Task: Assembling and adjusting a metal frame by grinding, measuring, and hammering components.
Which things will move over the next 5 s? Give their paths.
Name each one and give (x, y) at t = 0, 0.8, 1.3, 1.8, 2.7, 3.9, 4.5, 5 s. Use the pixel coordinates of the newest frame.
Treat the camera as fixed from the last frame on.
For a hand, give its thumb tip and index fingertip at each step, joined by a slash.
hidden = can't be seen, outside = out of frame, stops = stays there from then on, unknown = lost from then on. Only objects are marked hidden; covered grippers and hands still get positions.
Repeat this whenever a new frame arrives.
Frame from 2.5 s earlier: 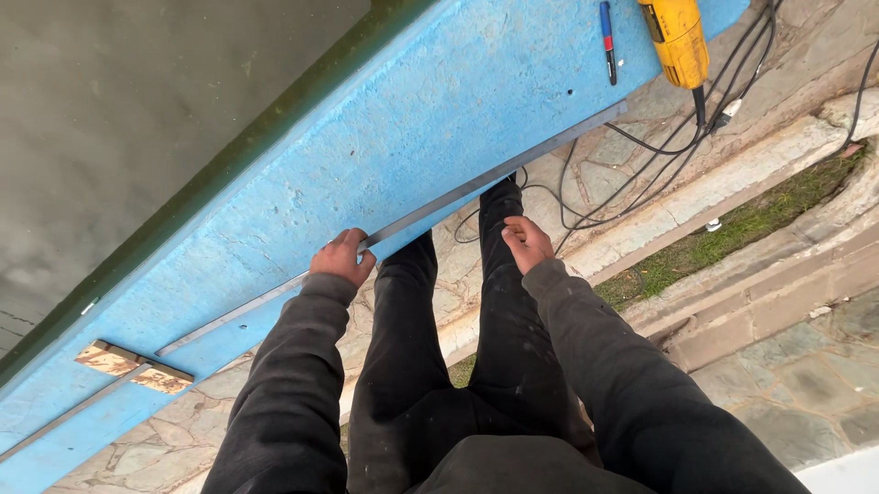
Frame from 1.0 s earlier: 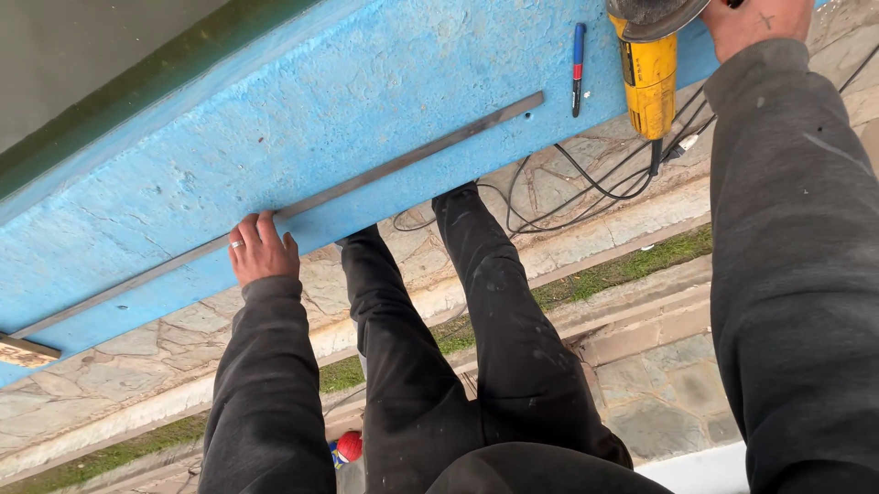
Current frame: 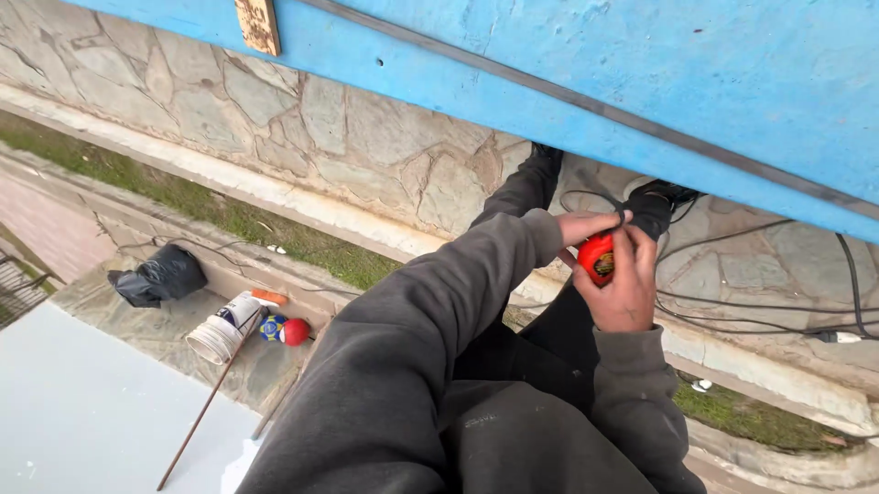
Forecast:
red tape measure with yellow blade: (599, 258) (652, 180) (569, 188) (407, 111) (503, 111) (522, 98) (537, 92) (820, 225)
left hand: (623, 215)/(627, 230) (637, 185)/(650, 150) (542, 180)/(536, 163) (315, 90)/(313, 85) (352, 19)/(372, 18) (384, 27)/(401, 33) (381, 16)/(389, 45) (366, 21)/(372, 34)
right hand: (592, 267)/(627, 227) (633, 227)/(671, 169) (548, 204)/(581, 163) (409, 131)/(430, 116) (518, 117)/(532, 127) (527, 99)/(541, 101) (535, 96)/(562, 106) (799, 237)/(832, 248)

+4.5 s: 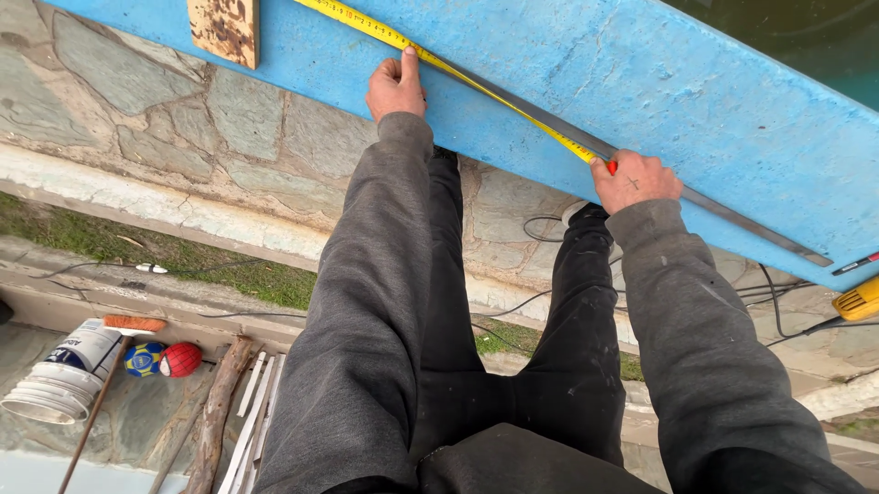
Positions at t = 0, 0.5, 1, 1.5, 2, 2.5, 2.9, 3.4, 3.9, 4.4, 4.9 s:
long flat steel strip: (501, 96) (501, 96) (501, 96) (501, 96) (501, 96) outside outside outside outside outside outside
red tape measure with yellow blade: (611, 167) (820, 292) (796, 283) (810, 284) (843, 298) outside outside outside outside outside outside
left hand: (411, 45)/(417, 81) (370, 36)/(375, 54) (360, 60)/(357, 60) (353, 32)/(324, 41) (850, 323)/outside outside outside outside outside outside outside
right hand: (597, 165)/(615, 172) (772, 282)/(786, 286) (780, 279)/(788, 280) (796, 281)/(805, 279) (834, 298)/(840, 292) outside outside outside outside outside outside

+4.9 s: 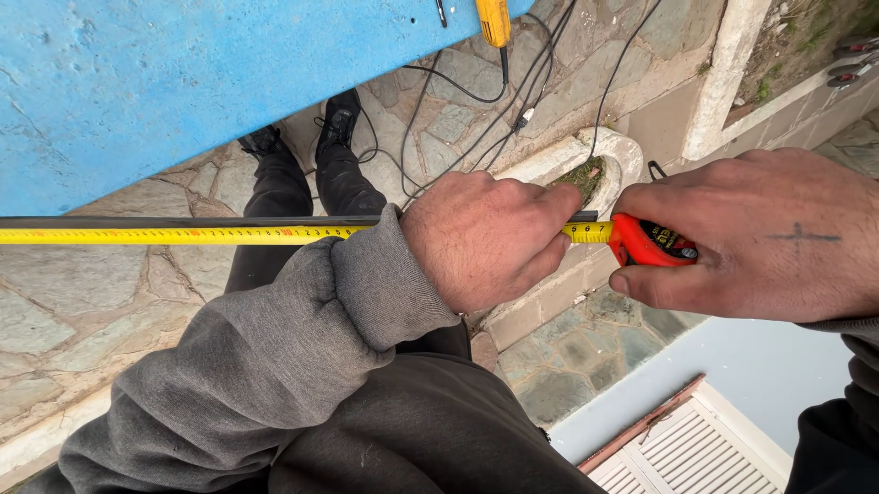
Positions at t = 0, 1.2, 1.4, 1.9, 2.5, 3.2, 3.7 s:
long flat steel strip: (172, 221) (149, 218) (150, 220) (156, 214) (155, 206) outside hidden
red tape measure with yellow blade: (652, 243) (670, 241) (672, 240) (707, 232) (720, 221) (683, 213) hidden
left hand: (565, 238)/(551, 210) (570, 238)/(562, 202) (572, 235)/(564, 204) (581, 223)/(566, 198) (577, 221)/(568, 186) (624, 220)/(592, 193) outside
right hand: (623, 294)/(663, 252) (648, 298)/(682, 261) (648, 299)/(680, 259) (680, 281)/(713, 253) (690, 276)/(728, 240) (681, 237)/(695, 202) outside

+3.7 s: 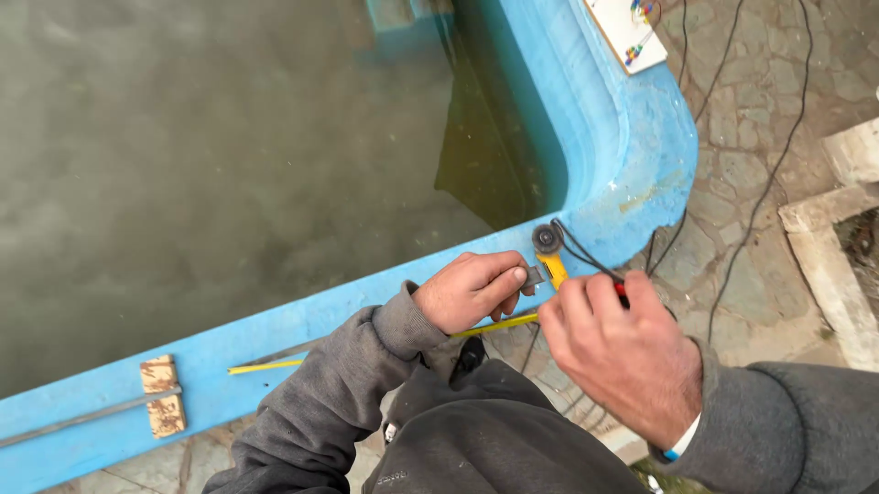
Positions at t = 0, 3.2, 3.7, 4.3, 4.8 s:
long flat steel strip: (323, 343) hidden hidden (461, 212) (580, 230)
red tape measure with yellow blade: (622, 291) outside outside outside outside
right hand: (575, 323)/(581, 321) outside outside outside outside

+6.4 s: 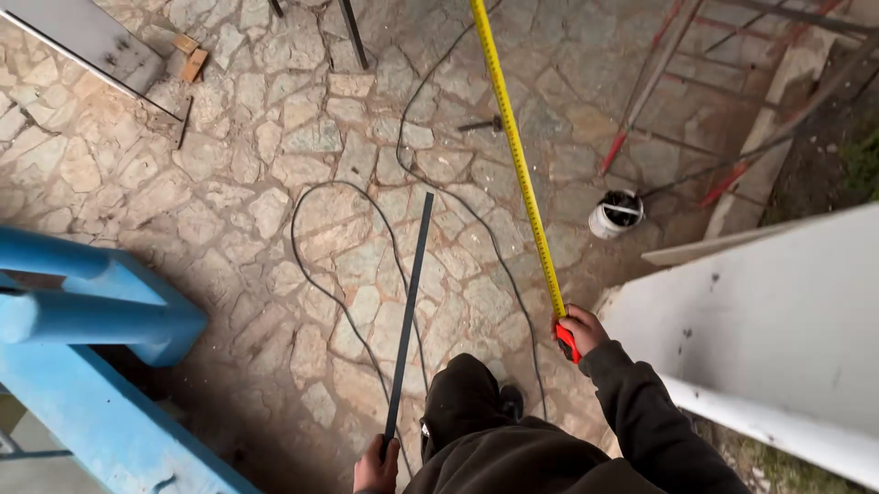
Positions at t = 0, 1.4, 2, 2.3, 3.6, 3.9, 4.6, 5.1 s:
long flat steel strip: (390, 425) outside outside outside outside outside outside outside
red tape measure with yellow blade: (566, 340) outside outside outside hidden hidden outside outside
left hand: (394, 437)/(389, 442) outside outside outside outside outside outside outside
right hand: (559, 319)/(551, 319) outside outside outside unknown

